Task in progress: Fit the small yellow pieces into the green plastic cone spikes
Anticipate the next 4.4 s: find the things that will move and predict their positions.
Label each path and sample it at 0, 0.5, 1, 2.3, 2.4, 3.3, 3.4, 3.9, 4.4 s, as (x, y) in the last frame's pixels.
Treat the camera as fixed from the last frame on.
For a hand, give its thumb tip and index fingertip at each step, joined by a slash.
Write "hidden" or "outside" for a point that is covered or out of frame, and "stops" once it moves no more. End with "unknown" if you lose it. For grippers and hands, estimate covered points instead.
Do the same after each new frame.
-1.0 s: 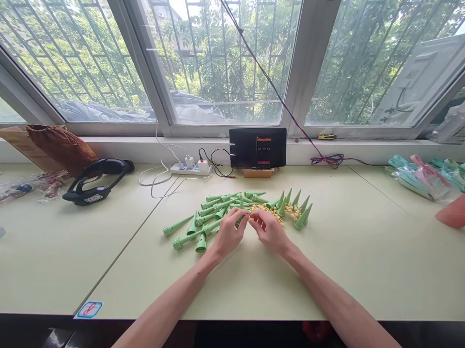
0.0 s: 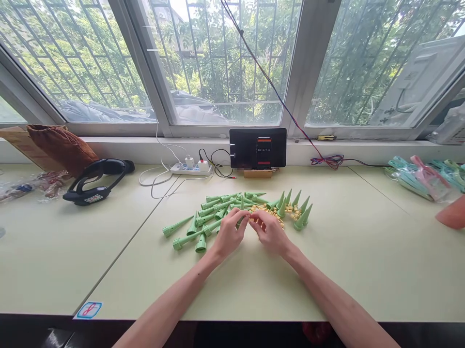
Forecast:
right hand: (252, 222)/(248, 221) (253, 217)/(254, 230) (252, 220)/(250, 222) (254, 219)/(254, 227) (254, 218)/(256, 228) (253, 219)/(256, 229) (253, 219)/(256, 230) (251, 220)/(251, 224) (252, 221)/(253, 227)

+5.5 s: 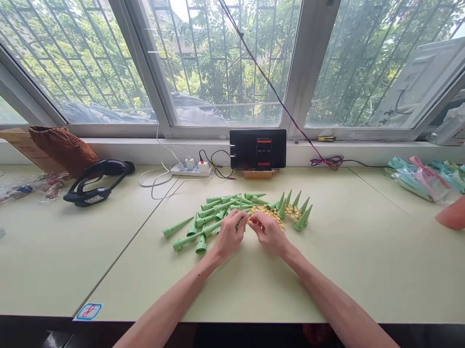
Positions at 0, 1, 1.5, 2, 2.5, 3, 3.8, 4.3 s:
right hand: (252, 223)/(250, 226) (252, 221)/(258, 233) (252, 224)/(251, 227) (252, 223)/(256, 231) stops

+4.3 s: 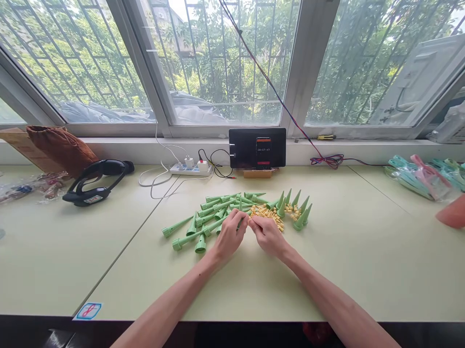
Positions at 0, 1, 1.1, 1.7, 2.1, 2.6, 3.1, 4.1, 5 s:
green plastic cone spike: (240, 216) (241, 216) (241, 216) (244, 225) (244, 226) (246, 226) (253, 223) (261, 221) (291, 220)
left hand: (246, 217)/(248, 224) (246, 218)/(247, 224) (246, 218)/(247, 224) (244, 212)/(251, 220) (245, 213)/(248, 224) (246, 215)/(252, 220) (253, 226)/(261, 228) (256, 233)/(265, 228) (254, 230)/(258, 233)
right hand: (250, 221)/(259, 232) (250, 221)/(259, 232) (250, 221)/(259, 232) (251, 219)/(255, 233) (246, 225)/(252, 235) (250, 219)/(255, 231) (255, 214)/(254, 215) (262, 212)/(270, 221) (297, 215)/(297, 220)

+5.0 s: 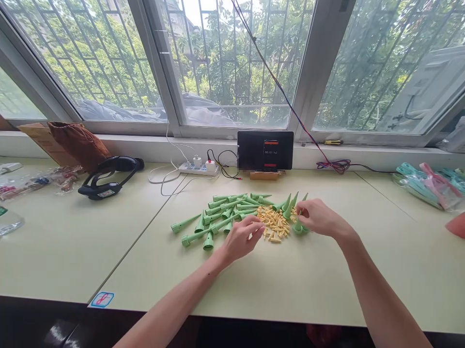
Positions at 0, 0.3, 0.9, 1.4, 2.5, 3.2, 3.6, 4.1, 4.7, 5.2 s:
green plastic cone spike: (220, 226) (220, 226) (220, 226) (220, 226) (222, 223) (227, 215) (239, 215) (249, 220) (248, 216) (244, 217)
left hand: (261, 230)/(265, 233) (261, 230)/(265, 233) (262, 230)/(264, 234) (262, 230)/(265, 235) (235, 216)/(235, 216) (231, 209)/(236, 208) (240, 209)/(241, 206) (242, 206)/(239, 208) (247, 208)/(240, 217) (244, 205)/(239, 213)

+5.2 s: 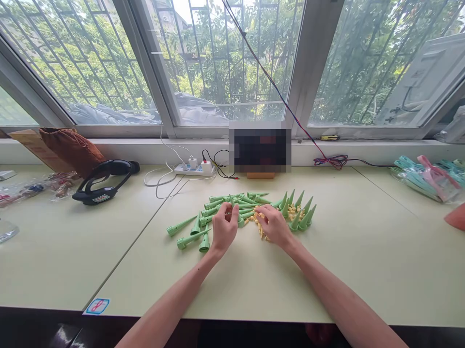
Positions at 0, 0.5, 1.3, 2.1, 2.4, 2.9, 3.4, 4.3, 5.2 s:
green plastic cone spike: (238, 218) (238, 218) (242, 219) (242, 216) (240, 215) (240, 215) (242, 215) (244, 215) (247, 208)
left hand: (240, 205)/(236, 214) (240, 206)/(236, 215) (245, 209)/(238, 219) (243, 208)/(239, 215) (241, 206)/(237, 213) (242, 207)/(238, 213) (245, 211)/(242, 214) (246, 216)/(246, 215) (252, 217)/(249, 208)
right hand: (258, 215)/(253, 213) (253, 224)/(246, 226) (252, 228)/(251, 230) (254, 216)/(251, 220) (252, 217)/(248, 221) (252, 218)/(248, 220) (252, 218)/(250, 220) (253, 216)/(256, 225) (258, 212)/(260, 224)

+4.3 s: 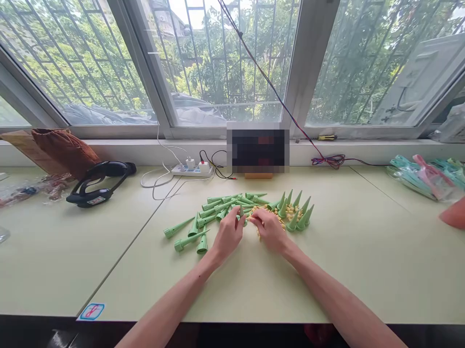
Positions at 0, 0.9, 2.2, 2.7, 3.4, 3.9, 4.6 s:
right hand: (252, 217)/(254, 225) (256, 212)/(258, 225) (254, 214)/(251, 217) (254, 214)/(250, 215) (253, 214)/(253, 220) (254, 213)/(257, 224) (256, 211)/(261, 226)

